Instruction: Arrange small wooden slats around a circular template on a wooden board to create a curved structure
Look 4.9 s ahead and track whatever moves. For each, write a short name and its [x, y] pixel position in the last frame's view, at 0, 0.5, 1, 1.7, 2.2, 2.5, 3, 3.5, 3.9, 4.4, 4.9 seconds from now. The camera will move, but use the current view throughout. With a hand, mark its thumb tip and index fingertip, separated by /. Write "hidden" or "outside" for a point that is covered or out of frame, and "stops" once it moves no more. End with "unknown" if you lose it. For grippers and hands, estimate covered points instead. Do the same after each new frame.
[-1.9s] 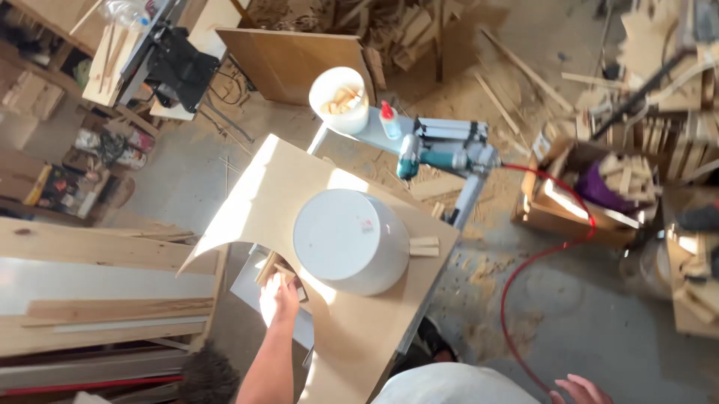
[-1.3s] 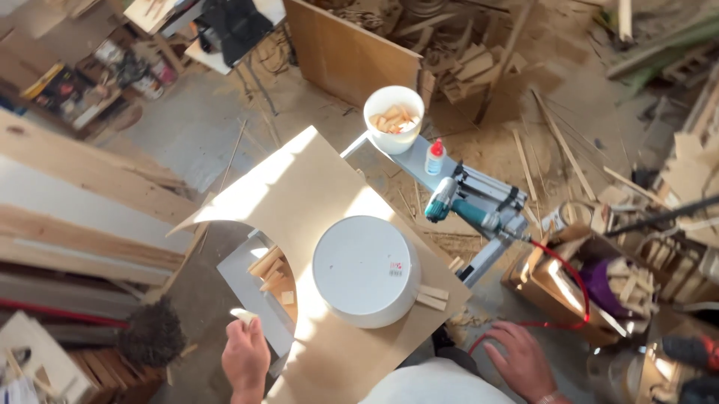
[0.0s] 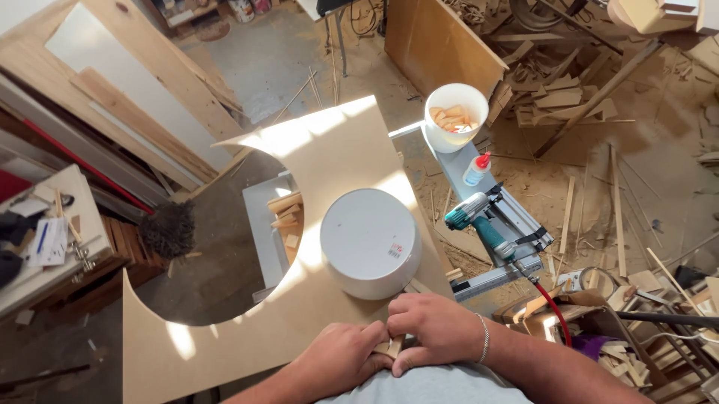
small wooden slat: [388, 348] [344, 357] [317, 356] outside [311, 355] [311, 330] [312, 295] [299, 366] [298, 358] [297, 347] hidden
small wooden slat: hidden hidden [327, 355] outside [334, 360] [338, 335] [322, 296] [308, 367] [297, 367] [311, 363] [328, 359]
left hand: [397, 363]/[374, 347] [342, 366]/[327, 354] [310, 361]/[312, 348] outside/[306, 391] [311, 371]/[323, 358] [327, 318]/[334, 334] [305, 285]/[326, 291] [301, 387]/[302, 364] [286, 364]/[293, 380] [280, 344]/[318, 347] [315, 337]/[318, 372]
right hand: [395, 377]/[405, 339] [338, 395]/[366, 357] [347, 360]/[349, 351] outside/[364, 402] [327, 377]/[349, 362] [335, 345]/[352, 337] [318, 300]/[320, 282] [296, 378]/[275, 319] [295, 387]/[261, 336] [286, 363]/[289, 325] [296, 360]/[300, 357]

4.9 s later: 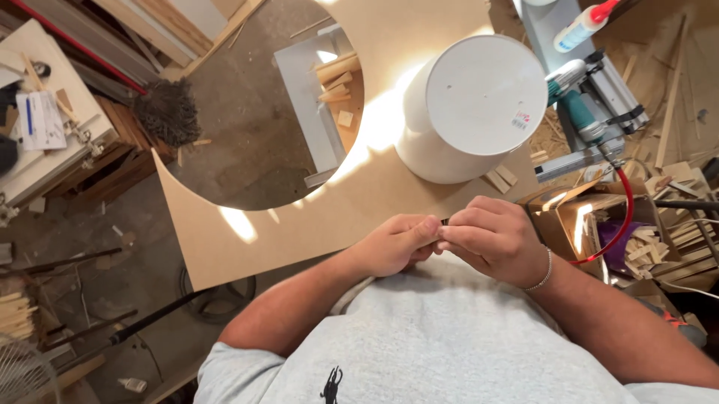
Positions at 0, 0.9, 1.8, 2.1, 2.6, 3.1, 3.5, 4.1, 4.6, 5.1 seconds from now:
small wooden slat: hidden hidden [441, 232] [438, 245] [432, 227] [427, 213] [465, 224] [477, 207] [473, 193] [483, 191]
small wooden slat: [473, 239] [485, 233] [485, 226] [514, 222] [550, 217] [578, 213] [586, 191] [519, 160] [505, 167] [504, 167]
left hand: [436, 217]/[436, 252] [459, 225]/[448, 235] [451, 245]/[439, 223] [451, 257]/[436, 248] [375, 190]/[380, 178] [445, 214]/[436, 201] [475, 209]/[481, 199] [481, 195]/[470, 193] [483, 198]/[474, 193] [502, 201]/[488, 188]
right hand: [439, 240]/[439, 237] [459, 215]/[464, 227] [457, 230]/[463, 238] [456, 254]/[467, 257] outside [577, 187]/[575, 183] [586, 174]/[570, 171] [521, 164]/[522, 155] [510, 168]/[507, 159] [508, 171]/[505, 158]

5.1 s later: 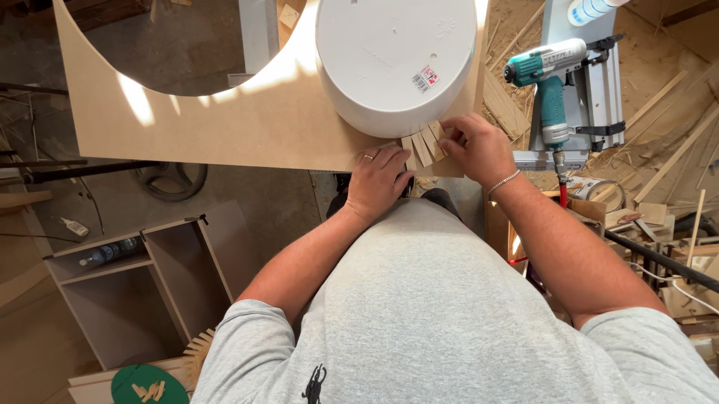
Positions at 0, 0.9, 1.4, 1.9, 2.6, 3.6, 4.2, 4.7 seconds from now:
small wooden slat: hidden hidden hidden hidden hidden [362, 184] [460, 117] [448, 122]
small wooden slat: hidden hidden hidden hidden hidden [341, 185] [352, 156] [364, 155]
left hand: [417, 170]/[409, 151] [417, 171]/[409, 149] [418, 172]/[408, 147] [354, 159]/[353, 157] outside [327, 183]/[347, 190] [354, 168]/[348, 152] [365, 166]/[356, 160]
right hand: [443, 142]/[445, 126] [442, 143]/[444, 125] [442, 139]/[444, 122] [491, 131]/[490, 144] [503, 168]/[500, 175] [347, 193]/[342, 175] [458, 132]/[465, 127] [452, 126]/[451, 116]

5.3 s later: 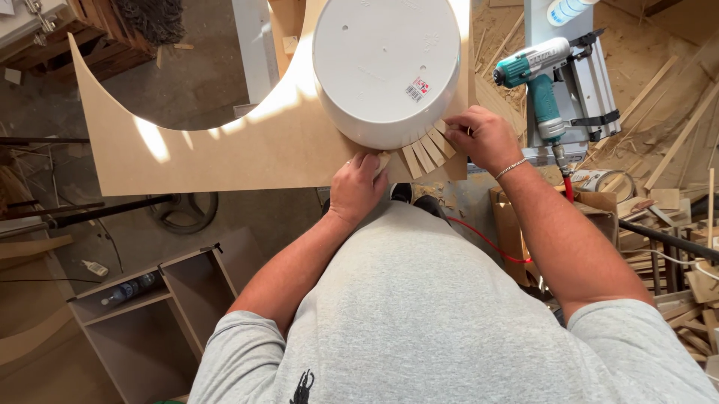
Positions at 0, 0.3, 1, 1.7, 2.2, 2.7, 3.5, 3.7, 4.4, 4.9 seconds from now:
small wooden slat: [381, 163] [382, 162] [403, 180] [470, 111] [458, 115] [454, 119] stops
short wooden slat: hidden hidden hidden [384, 162] [393, 162] [399, 167] stops
left hand: [383, 175]/[374, 170] [385, 171]/[374, 167] [398, 171]/[397, 178] [387, 172]/[380, 160] [395, 174]/[389, 160] [405, 185]/[397, 162] stops
right hand: [450, 132]/[447, 121] [453, 126]/[452, 115] [402, 183]/[402, 180] [476, 100]/[473, 103] [468, 109]/[470, 112] [462, 119]/[462, 115] [458, 124]/[456, 117] [457, 125]/[455, 119] [456, 126]/[455, 120] [474, 113]/[473, 108]

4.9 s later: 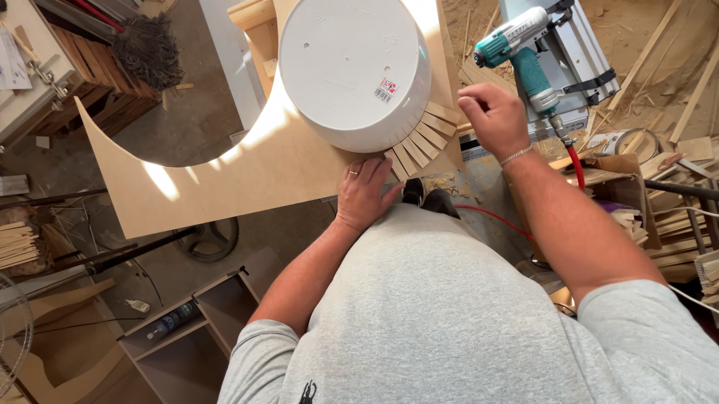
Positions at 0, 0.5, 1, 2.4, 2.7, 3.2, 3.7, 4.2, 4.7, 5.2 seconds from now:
small wooden slat: [438, 125] [438, 125] [438, 125] [438, 125] [438, 125] [438, 125] [438, 125] [430, 117] [428, 113] [437, 113]
small wooden slat: [443, 112] [443, 112] [443, 112] [443, 112] [443, 112] [443, 112] [437, 111] [430, 105] [436, 103] [441, 105]
short wooden slat: [395, 165] [397, 165] [387, 161] [242, 44] hidden hidden hidden hidden hidden hidden
left hand: [404, 183]/[390, 159] [404, 181]/[390, 159] [391, 187]/[393, 168] [248, 57]/[246, 59] [267, 48]/[255, 45] [248, 13]/[244, 11] [373, 85]/[361, 47] [385, 75]/[364, 42] [392, 192]/[398, 172] [402, 175]/[403, 164]
right hand: [459, 99]/[457, 94] [425, 199]/[420, 185] [410, 208]/[395, 188] [436, 167]/[462, 155] [428, 198]/[443, 197] [431, 169]/[443, 161] [450, 121]/[459, 112] [435, 113]/[440, 103] [429, 131]/[430, 124] [442, 132]/[445, 123]

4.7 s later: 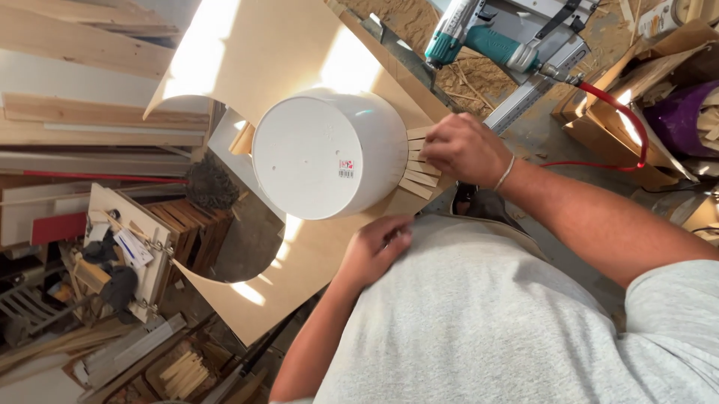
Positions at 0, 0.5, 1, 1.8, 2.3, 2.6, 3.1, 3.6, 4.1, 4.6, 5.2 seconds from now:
upside-down white plastic bucket: [329, 154] [329, 154] [320, 145] [320, 112] [299, 128] [320, 121] [310, 104] [302, 114] [316, 131] [330, 150] [328, 145]
left hand: [413, 241]/[411, 218] [412, 224]/[407, 216] [363, 190]/[320, 165] [349, 161]/[302, 127] [299, 164]/[276, 140] [337, 161]/[293, 130] [337, 169]/[294, 133] [307, 112]/[250, 62] [329, 131]/[272, 79] [347, 154]/[293, 110] [410, 222]/[401, 205]
right hand: [426, 160]/[423, 154] [436, 158]/[434, 150] [456, 143]/[456, 134] [472, 151]/[467, 148] [446, 195]/[444, 190] [455, 207]/[454, 201] [449, 205]/[452, 199] [426, 194]/[438, 142] [417, 187]/[422, 131] [412, 186]/[418, 132] [435, 179]/[425, 150]

